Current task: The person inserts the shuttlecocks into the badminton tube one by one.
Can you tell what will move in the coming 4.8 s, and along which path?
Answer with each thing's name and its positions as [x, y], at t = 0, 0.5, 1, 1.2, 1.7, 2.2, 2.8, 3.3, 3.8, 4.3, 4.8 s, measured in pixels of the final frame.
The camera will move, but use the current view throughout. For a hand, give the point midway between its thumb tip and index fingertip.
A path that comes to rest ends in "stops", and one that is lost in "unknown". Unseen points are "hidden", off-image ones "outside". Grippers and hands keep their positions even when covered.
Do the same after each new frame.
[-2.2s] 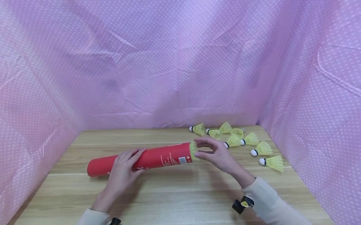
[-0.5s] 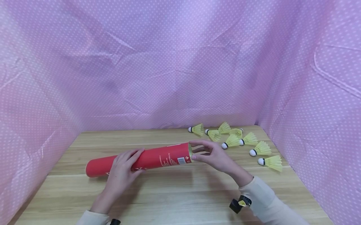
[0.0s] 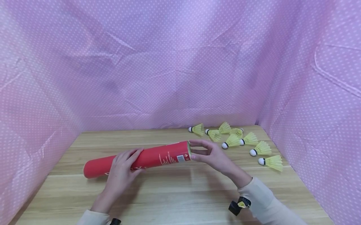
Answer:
yellow shuttlecock: [271, 162] [271, 162] [271, 162] [271, 162] [271, 162] [271, 162] [271, 162] [270, 160] [270, 160] [268, 157] [259, 152]
right hand: [189, 150] [191, 151] [201, 150] [206, 150] [229, 152] [263, 148] [274, 154] [271, 159] [274, 158] [275, 156] [266, 152]

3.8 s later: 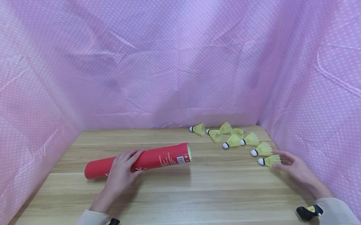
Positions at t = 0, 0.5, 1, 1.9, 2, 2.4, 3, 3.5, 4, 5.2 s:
yellow shuttlecock: [271, 161] [269, 159] [260, 154] [222, 149] [219, 148] [207, 148] [195, 151] [193, 151] stops
right hand: [274, 159] [276, 157] [267, 153] [226, 145] [223, 145] [211, 144] [197, 146] [195, 149] [193, 149] [192, 151]

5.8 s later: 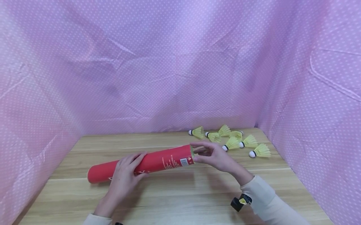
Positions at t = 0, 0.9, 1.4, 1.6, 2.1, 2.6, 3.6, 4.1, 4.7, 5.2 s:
yellow shuttlecock: [261, 151] [261, 151] [261, 151] [261, 151] [261, 151] [261, 151] [257, 154] [255, 152] [240, 150] [220, 150]
right hand: [190, 153] [197, 155] [216, 152] [226, 150] [257, 139] [263, 145] [262, 152] [262, 150] [246, 148] [227, 147]

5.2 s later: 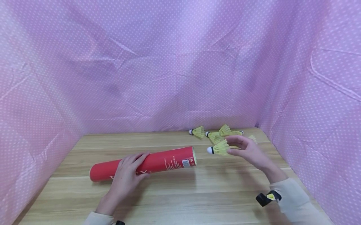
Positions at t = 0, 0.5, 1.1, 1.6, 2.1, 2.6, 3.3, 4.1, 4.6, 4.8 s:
yellow shuttlecock: [219, 149] [203, 152] [197, 153] [195, 151] [196, 152] [196, 152] [195, 152] hidden hidden hidden
right hand: [227, 146] [210, 148] [199, 151] [197, 150] [196, 150] [196, 152] [195, 153] [196, 154] [217, 149] [233, 141]

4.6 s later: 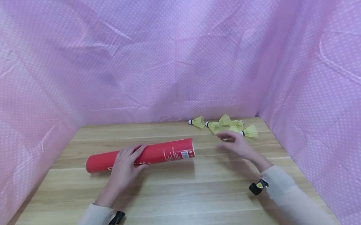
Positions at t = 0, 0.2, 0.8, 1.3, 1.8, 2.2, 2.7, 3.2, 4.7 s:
yellow shuttlecock: [250, 132] [250, 132] [250, 132] [251, 131] [251, 130] [252, 130] [250, 134] [249, 137] [211, 139]
right hand: [217, 140] [233, 133] [254, 129] [255, 133] [253, 131] [253, 129] [251, 132] [254, 135] [215, 138]

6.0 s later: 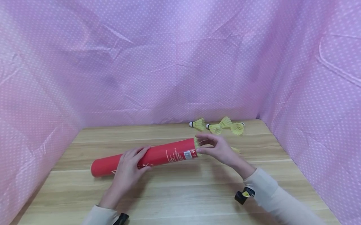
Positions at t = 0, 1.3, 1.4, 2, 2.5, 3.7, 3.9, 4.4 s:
yellow shuttlecock: [235, 151] [235, 151] [235, 151] [235, 151] [235, 151] [231, 146] stops
right hand: [195, 144] [195, 145] [195, 145] [197, 146] [221, 143] [234, 146] stops

